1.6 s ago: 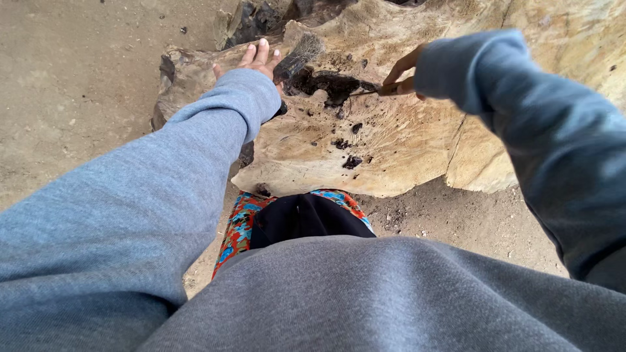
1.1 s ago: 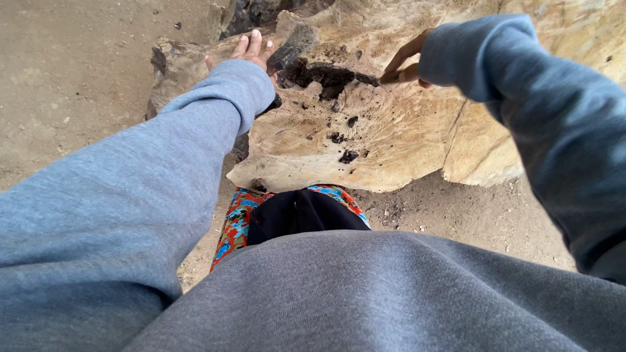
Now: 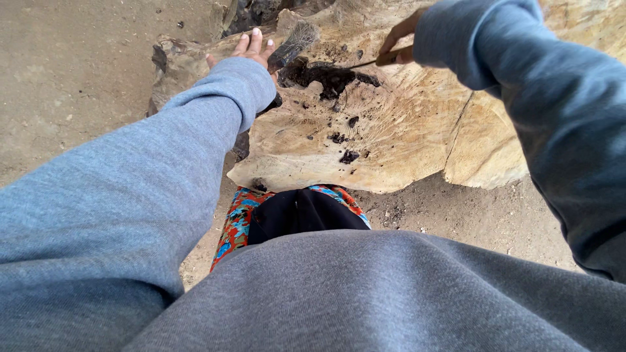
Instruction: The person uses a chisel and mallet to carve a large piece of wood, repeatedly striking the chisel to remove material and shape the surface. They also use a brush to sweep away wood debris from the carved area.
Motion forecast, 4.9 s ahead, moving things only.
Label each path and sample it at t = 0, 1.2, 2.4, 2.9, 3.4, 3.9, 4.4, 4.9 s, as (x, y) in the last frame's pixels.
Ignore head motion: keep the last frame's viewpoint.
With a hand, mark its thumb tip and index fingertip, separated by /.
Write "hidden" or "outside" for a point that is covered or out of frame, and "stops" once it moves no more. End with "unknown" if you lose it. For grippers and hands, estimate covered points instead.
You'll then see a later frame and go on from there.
thin chisel with wooden handle: (378, 62) (388, 76) (383, 78) (383, 81) (375, 95) (354, 126) (360, 123) (361, 99)
right hand: (413, 55)/(387, 50) (413, 73)/(395, 66) (420, 68)/(412, 71) (415, 80)/(386, 73) (393, 97)/(381, 89) (365, 146)/(361, 141) (369, 144)/(359, 126) (380, 106)/(367, 103)

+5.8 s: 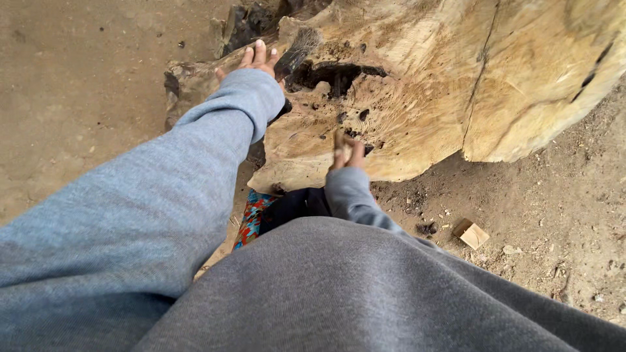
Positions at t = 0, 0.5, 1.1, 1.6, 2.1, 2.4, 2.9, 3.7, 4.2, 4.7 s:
thin chisel with wooden handle: (338, 135) (383, 79) (367, 98) (366, 113) (367, 76) (365, 107) (361, 120) (373, 119) (392, 74) (399, 48)
left hand: (281, 85)/(274, 52) (288, 86)/(281, 49) (289, 94)/(282, 59) (284, 83)/(277, 46) (289, 79)/(280, 45) (289, 85)/(284, 49) (290, 80)/(281, 45) (293, 81)/(286, 48) (290, 70)/(283, 38) (290, 67)/(282, 32)
right hand: (345, 152)/(348, 144) (403, 87)/(392, 87) (509, 59)/(511, 86) (374, 128)/(374, 129) (389, 67)/(380, 69) (375, 113)/(370, 116) (370, 132)/(365, 129) (374, 130)/(370, 124) (402, 86)/(394, 84) (412, 31)/(402, 30)

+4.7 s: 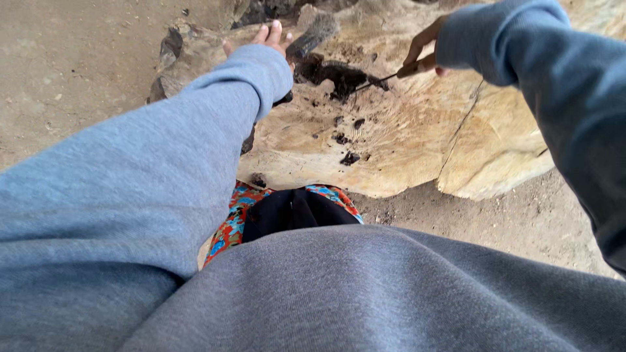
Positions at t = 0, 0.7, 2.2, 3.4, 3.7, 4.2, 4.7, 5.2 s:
thin chisel with wooden handle: (398, 73) (381, 58) (373, 73) (365, 61) (357, 57) (377, 77) (363, 66) (368, 85)
left hand: (292, 66)/(290, 31) (282, 56)/(275, 23) (278, 53)/(263, 14) (284, 55)/(271, 20) (281, 56)/(270, 20) (279, 55)/(270, 22) (273, 56)/(263, 24) (276, 55)/(266, 18)
right hand: (413, 61)/(404, 58) (408, 57)/(388, 57) (392, 57)/(381, 59) (385, 51)/(372, 49) (381, 50)/(368, 50) (391, 64)/(380, 64) (388, 59)/(377, 56) (393, 76)/(378, 73)

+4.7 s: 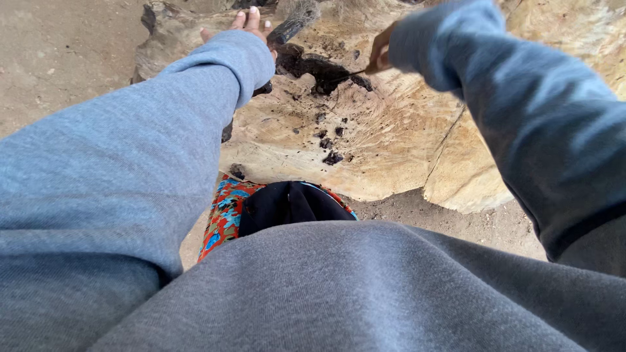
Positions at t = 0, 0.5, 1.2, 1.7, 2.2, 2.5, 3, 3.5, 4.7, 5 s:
thin chisel with wooden handle: (367, 70) (370, 90) (361, 108) (365, 113) (351, 121) (335, 143) (368, 98) (348, 114) (351, 109) (343, 120)
left hand: (277, 51)/(271, 18) (280, 50)/(275, 13) (273, 61)/(268, 30) (273, 61)/(270, 28) (277, 69)/(271, 37) (276, 65)/(271, 32) (279, 61)/(276, 29) (283, 71)/(281, 40) (283, 70)/(281, 35) (278, 75)/(277, 40)
right hand: (392, 66)/(382, 62) (394, 83)/(381, 78) (371, 123)/(361, 118) (378, 125)/(369, 120) (358, 134)/(352, 132) (344, 153)/(343, 146) (392, 106)/(376, 98) (361, 121)/(356, 119) (369, 116)/(359, 118) (354, 129)/(353, 123)

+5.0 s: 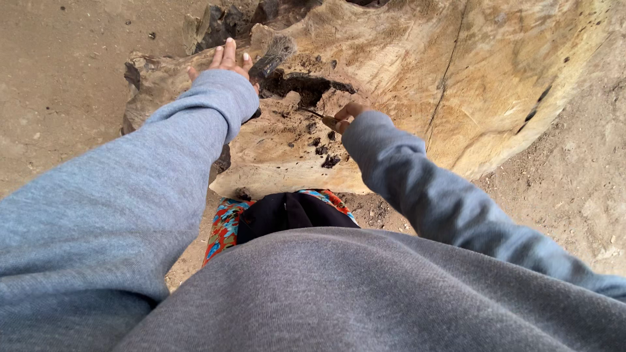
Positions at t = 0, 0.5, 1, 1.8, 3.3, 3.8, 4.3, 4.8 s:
thin chisel with wooden handle: (325, 118) (323, 128) (323, 127) (358, 110) (324, 56) (337, 60) (353, 72) (333, 64)
left hand: (254, 89)/(246, 56) (252, 96)/(246, 59) (250, 101)/(246, 60) (253, 84)/(244, 51) (246, 82)/(241, 46) stops
right hand: (337, 125)/(335, 119) (334, 140)/(334, 136) (327, 141)/(340, 164) (359, 122)/(367, 122) (350, 41)/(344, 42) (357, 36)/(350, 40) (371, 56)/(365, 63) (356, 52)/(343, 52)

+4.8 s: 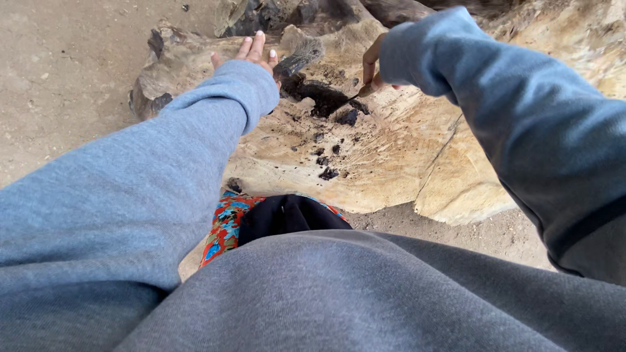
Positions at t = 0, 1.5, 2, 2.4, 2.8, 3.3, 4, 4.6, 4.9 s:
thin chisel with wooden handle: (361, 93) (380, 111) (408, 105) (381, 83) (367, 77) (361, 72) (370, 95) (361, 106) (364, 116)
left hand: (275, 85)/(273, 51) (273, 85)/(268, 50) (277, 77)/(270, 44) (275, 78)/(269, 45) (275, 78)/(267, 43) (242, 87)/(262, 36) (230, 92)/(262, 40) (242, 91)/(266, 45) (262, 84)/(267, 46)
right hand: (385, 88)/(373, 84) (402, 116)/(396, 111) (435, 101)/(424, 102) (421, 79)/(412, 75) (388, 68)/(373, 70) (378, 65)/(376, 72) (394, 82)/(381, 92) (392, 110)/(376, 106) (388, 116)/(374, 113)

